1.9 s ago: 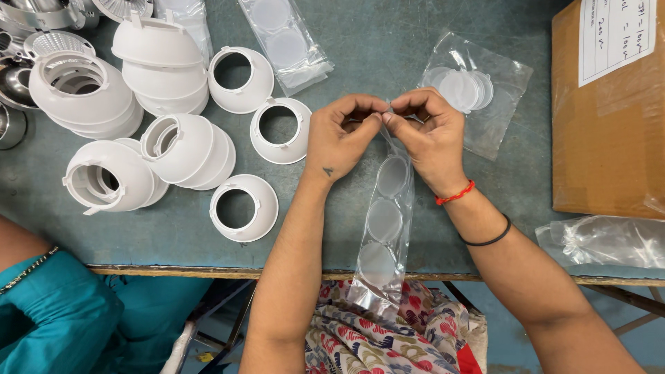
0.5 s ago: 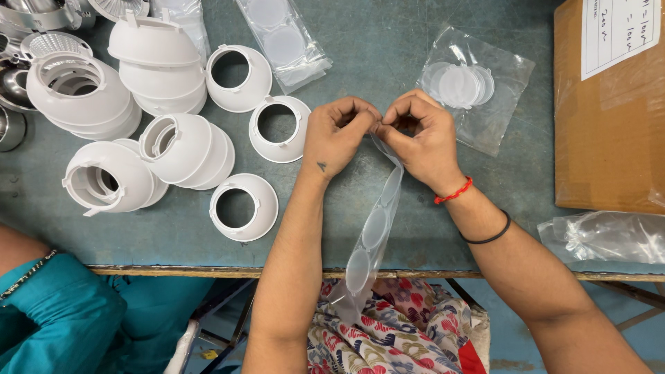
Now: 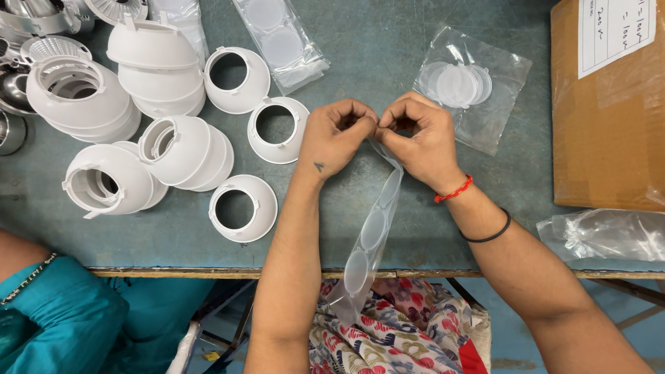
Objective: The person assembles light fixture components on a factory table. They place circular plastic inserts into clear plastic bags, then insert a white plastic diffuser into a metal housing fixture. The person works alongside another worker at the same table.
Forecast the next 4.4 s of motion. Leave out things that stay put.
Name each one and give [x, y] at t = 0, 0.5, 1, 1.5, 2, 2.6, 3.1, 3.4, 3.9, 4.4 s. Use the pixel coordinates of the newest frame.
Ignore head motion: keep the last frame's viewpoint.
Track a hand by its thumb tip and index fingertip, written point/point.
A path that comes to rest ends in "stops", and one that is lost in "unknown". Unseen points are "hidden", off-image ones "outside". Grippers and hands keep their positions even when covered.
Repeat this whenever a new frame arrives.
long clear plastic sleeve: [375, 224] [375, 225] [375, 224] [383, 217] [359, 203] [332, 196] [332, 186] [333, 184] [333, 191] [355, 205]
frosted plastic disc: [355, 271] [354, 272] [354, 271] [358, 274] hidden hidden hidden hidden hidden [367, 261]
frosted plastic disc: [373, 229] [373, 229] [372, 229] [377, 233] [357, 225] [338, 218] [338, 217] [338, 216] [338, 215] [358, 224]
frosted plastic disc: [390, 188] [391, 189] [390, 188] [396, 193] [362, 186] [328, 179] [325, 175] [326, 174] [326, 177] [351, 181]
left hand: [370, 120]/[373, 122] [370, 120]/[364, 104] [368, 120]/[361, 102] [369, 111]/[359, 104] [342, 131]/[344, 124] [298, 103]/[299, 101] [309, 90]/[309, 102] [315, 91]/[313, 99] [301, 99]/[297, 102] [328, 112]/[328, 105]
right hand: [377, 129]/[383, 126] [374, 133]/[384, 128] [376, 127]/[385, 110] [387, 114]/[386, 103] [360, 118]/[361, 113] [336, 120]/[337, 107] [327, 118]/[328, 110] [328, 117]/[326, 105] [331, 120]/[330, 113] [355, 122]/[353, 113]

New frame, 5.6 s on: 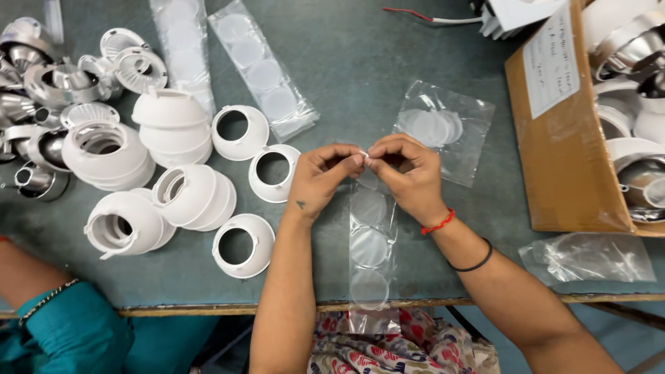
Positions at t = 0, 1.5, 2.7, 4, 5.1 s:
long clear plastic sleeve: [371, 241] [363, 239] [358, 197] [347, 156] [364, 180]
frosted plastic disc: [369, 289] [364, 283] [343, 243] hidden hidden
frosted plastic disc: [369, 247] [362, 242] [361, 206] hidden hidden
left hand: [356, 160]/[362, 154] [360, 151]/[360, 148] [326, 150]/[332, 155] [341, 134]/[330, 152] [379, 159]/[370, 163]
right hand: [371, 160]/[374, 155] [373, 157]/[370, 143] [411, 121]/[405, 124] [384, 141]/[379, 147] [386, 139]/[380, 144]

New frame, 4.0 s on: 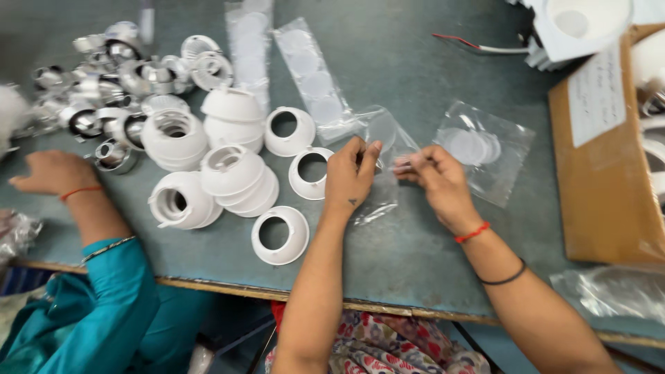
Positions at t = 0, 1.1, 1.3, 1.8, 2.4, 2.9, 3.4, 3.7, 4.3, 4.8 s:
long clear plastic sleeve: [380, 166] [394, 192] [395, 195] [395, 182] [395, 167] [401, 171] [404, 173] [397, 154] [399, 164] [384, 146]
left hand: [378, 145]/[365, 161] [412, 172]/[402, 175] [413, 169]/[399, 171] [392, 154]/[391, 161] [371, 143]/[364, 147] [385, 153]/[386, 147] [391, 157]/[390, 149] [367, 148]/[370, 135] [390, 164]/[380, 131] [357, 146]/[357, 136]
right hand: [418, 156]/[412, 161] [420, 155]/[413, 159] [421, 155]/[415, 159] [420, 154]/[414, 161] [426, 148]/[429, 142] [404, 162]/[398, 152] [411, 166]/[410, 156] [419, 159]/[417, 148] [404, 172]/[408, 136] [412, 163]/[418, 139]

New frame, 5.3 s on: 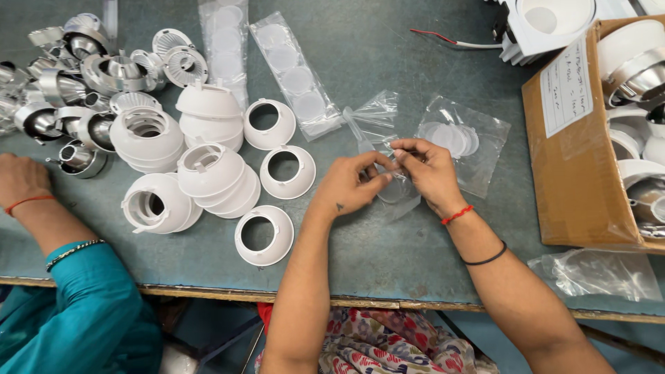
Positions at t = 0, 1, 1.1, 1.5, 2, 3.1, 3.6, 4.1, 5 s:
long clear plastic sleeve: [382, 151] [366, 140] [367, 140] [365, 172] [407, 265] [411, 243] [419, 278] [406, 243] [400, 238]
frosted plastic disc: hidden hidden hidden hidden [399, 292] [405, 298] [408, 331] [382, 284] [371, 299]
frosted plastic disc: hidden hidden hidden hidden [403, 309] [408, 314] outside [390, 331] [359, 350]
frosted plastic disc: hidden hidden hidden hidden [418, 338] [413, 336] outside outside outside
left hand: [387, 178]/[390, 167] [334, 148]/[338, 150] [333, 148]/[337, 151] [345, 194]/[341, 176] [356, 270]/[353, 250] [339, 181]/[331, 169] [415, 357]/[406, 321] [363, 286]/[364, 278] [361, 238]/[339, 225]
right hand: [399, 153]/[391, 145] [385, 174]/[383, 166] [383, 178]/[381, 168] [382, 179]/[379, 170] [437, 270]/[434, 253] [439, 247]/[442, 227] [439, 325]/[436, 297] [441, 284]/[438, 285] [395, 281]/[373, 246]

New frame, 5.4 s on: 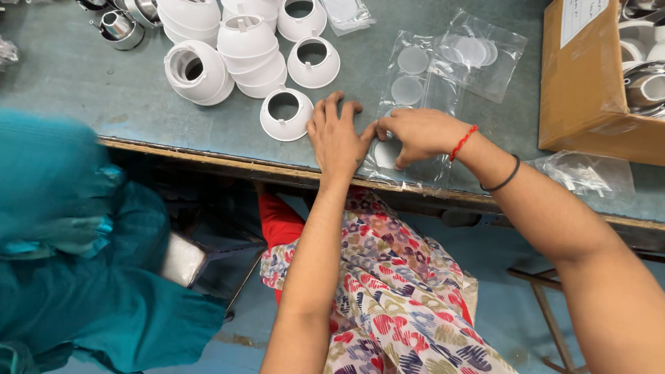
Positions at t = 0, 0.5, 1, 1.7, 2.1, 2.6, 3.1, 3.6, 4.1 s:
long clear plastic sleeve: [418, 104] [404, 110] stops
frosted plastic disc: [390, 154] [390, 154] [390, 154] [390, 154] [390, 154] [377, 157] [377, 153] [382, 145] [403, 127]
left hand: [373, 127]/[357, 110] [365, 136]/[348, 118] [369, 132]/[348, 119] [367, 130]/[349, 118] [373, 133]/[349, 113] [379, 130]/[350, 112] [376, 124]/[350, 109] [372, 126]/[347, 111] [364, 115]/[349, 108]
right hand: [401, 167]/[385, 137] [396, 175]/[377, 143] [393, 175]/[376, 147] [392, 174]/[384, 155] [387, 172]/[395, 140] [385, 171]/[394, 140] [381, 169]/[393, 136] [375, 164]/[389, 137] [398, 141]/[397, 122]

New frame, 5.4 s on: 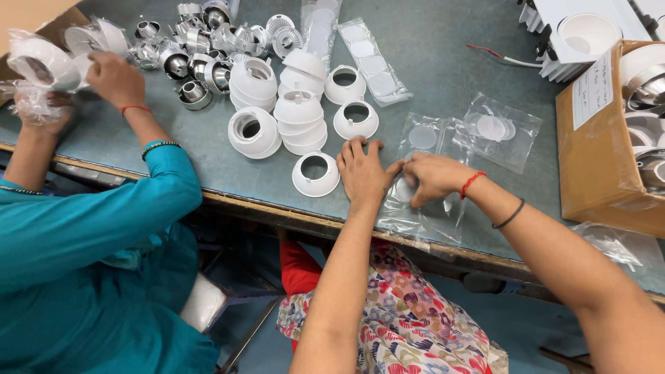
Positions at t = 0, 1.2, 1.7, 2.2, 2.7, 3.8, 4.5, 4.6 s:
long clear plastic sleeve: [426, 179] [428, 184] [428, 184] [428, 184] [428, 184] [421, 189] stops
frosted plastic disc: [407, 188] [410, 191] [413, 196] [417, 199] [456, 174] hidden hidden hidden
frosted plastic disc: [415, 160] [415, 160] [415, 160] [415, 160] [415, 160] [400, 177] stops
left hand: [401, 163]/[379, 145] [408, 162]/[379, 143] [403, 165]/[378, 143] [396, 172]/[374, 146] [398, 168]/[370, 149] [383, 155]/[370, 149] [390, 158]/[370, 147] [391, 157]/[371, 146]
right hand: [415, 206]/[416, 183] [417, 208]/[406, 178] [422, 212]/[403, 184] [418, 216]/[407, 184] [459, 179]/[455, 164] [400, 192]/[391, 165] [410, 200]/[398, 170] [409, 200]/[397, 170]

